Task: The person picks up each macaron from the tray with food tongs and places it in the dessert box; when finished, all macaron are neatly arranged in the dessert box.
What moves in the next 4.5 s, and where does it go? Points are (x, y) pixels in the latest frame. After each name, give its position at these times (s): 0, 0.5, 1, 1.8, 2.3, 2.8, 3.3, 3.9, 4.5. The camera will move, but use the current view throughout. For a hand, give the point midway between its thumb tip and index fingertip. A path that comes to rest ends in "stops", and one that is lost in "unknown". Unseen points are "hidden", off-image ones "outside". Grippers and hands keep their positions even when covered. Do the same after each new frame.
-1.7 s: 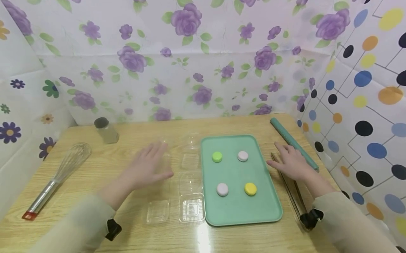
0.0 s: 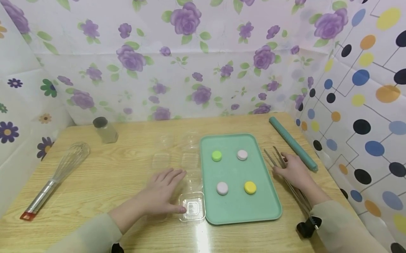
metal food tongs: (291, 183) (288, 178) (285, 179) (290, 187) (289, 187) (274, 185) (252, 187) (235, 194) (233, 195)
yellow macaron: (250, 188) (250, 188) (250, 188) (250, 187) (248, 186) (234, 185) (212, 193) (195, 203) (192, 207)
left hand: (184, 188) (186, 195) (187, 199) (187, 201) (187, 203) stops
right hand: (273, 158) (263, 161) (254, 173) (255, 187) (254, 187) (241, 186) (220, 193) (204, 200) (203, 203)

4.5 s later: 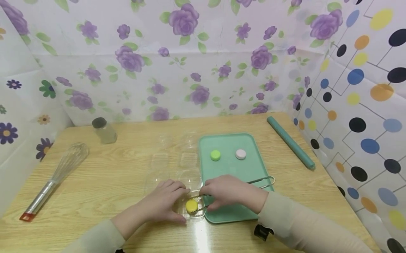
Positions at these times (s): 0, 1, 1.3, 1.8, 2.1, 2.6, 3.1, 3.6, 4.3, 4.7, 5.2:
metal food tongs: (232, 193) (241, 190) (250, 187) (263, 182) (262, 182) (262, 183) (260, 181) (247, 179) (227, 183) (206, 192) (200, 195)
pale pink macaron: (221, 187) (221, 187) (221, 187) (221, 187) (221, 187) (221, 187) (218, 182) (204, 183) (184, 190) (163, 203) (158, 206)
left hand: (186, 203) (185, 200) (179, 201) (164, 202) (161, 202) (150, 205) (150, 208) (147, 206) (151, 204) stops
right hand: (202, 202) (210, 194) (218, 190) (231, 184) (231, 184) (230, 186) (228, 183) (215, 183) (196, 189) (177, 199) (170, 204)

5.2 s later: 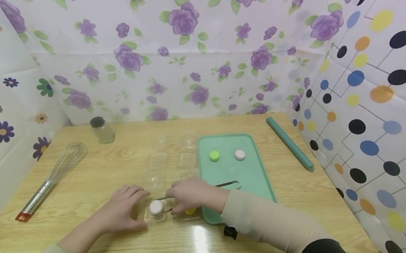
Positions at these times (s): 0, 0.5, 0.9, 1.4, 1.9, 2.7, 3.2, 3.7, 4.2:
metal food tongs: (199, 195) (195, 196) (194, 197) (194, 197) (209, 191) (244, 178) (258, 174) (267, 169) (275, 165)
left hand: (149, 207) (148, 207) (148, 208) (147, 208) (146, 208) (151, 197) (165, 176) (179, 157) (181, 153)
right hand: (169, 204) (164, 205) (165, 207) (165, 206) (177, 194) (212, 176) (227, 171) (235, 163) (243, 157)

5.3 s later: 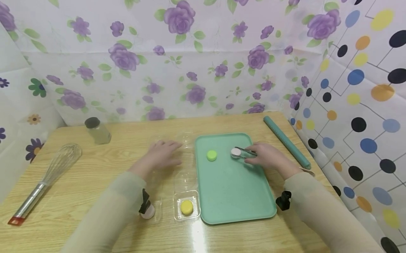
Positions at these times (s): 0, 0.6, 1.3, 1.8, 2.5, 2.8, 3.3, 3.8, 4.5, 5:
metal food tongs: (273, 162) (254, 156) (227, 154) (221, 156) (221, 156) (222, 156) (230, 157) (244, 157) (251, 159) (250, 160)
pale pink macaron: (235, 153) (218, 148) (192, 151) (186, 156) stops
left hand: (181, 151) (181, 153) (181, 153) (181, 154) (182, 153) (181, 153) (177, 150) (159, 150) (148, 153) (149, 153)
right hand: (241, 155) (224, 151) (198, 152) (192, 157) (193, 158) (193, 158) (201, 157) (214, 155) (220, 155) (219, 157)

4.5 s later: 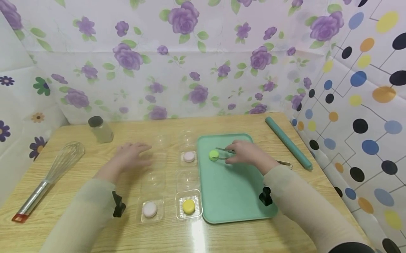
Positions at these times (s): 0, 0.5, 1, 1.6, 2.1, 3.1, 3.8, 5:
metal food tongs: (253, 160) (252, 160) (249, 157) (218, 152) (198, 155) (190, 157) (196, 157) (241, 161)
green macaron: (214, 155) (213, 155) (211, 151) (181, 146) (162, 152) (156, 157) stops
right hand: (222, 155) (221, 157) (219, 153) (189, 150) (171, 155) (166, 160) (171, 157) (213, 154)

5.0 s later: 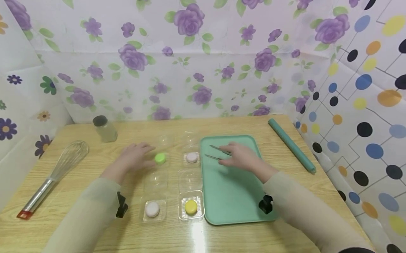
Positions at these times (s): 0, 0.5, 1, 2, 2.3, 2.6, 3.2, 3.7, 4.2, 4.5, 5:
metal food tongs: (244, 162) (277, 166) (297, 177) (298, 180) stops
left hand: (155, 154) (154, 154) (158, 150) (169, 147) (173, 143) (178, 142) (183, 141) (185, 142) (182, 138) stops
right hand: (216, 155) (250, 152) (267, 155) (266, 152) (245, 146) (223, 146) (199, 137) (197, 140) (197, 134) stops

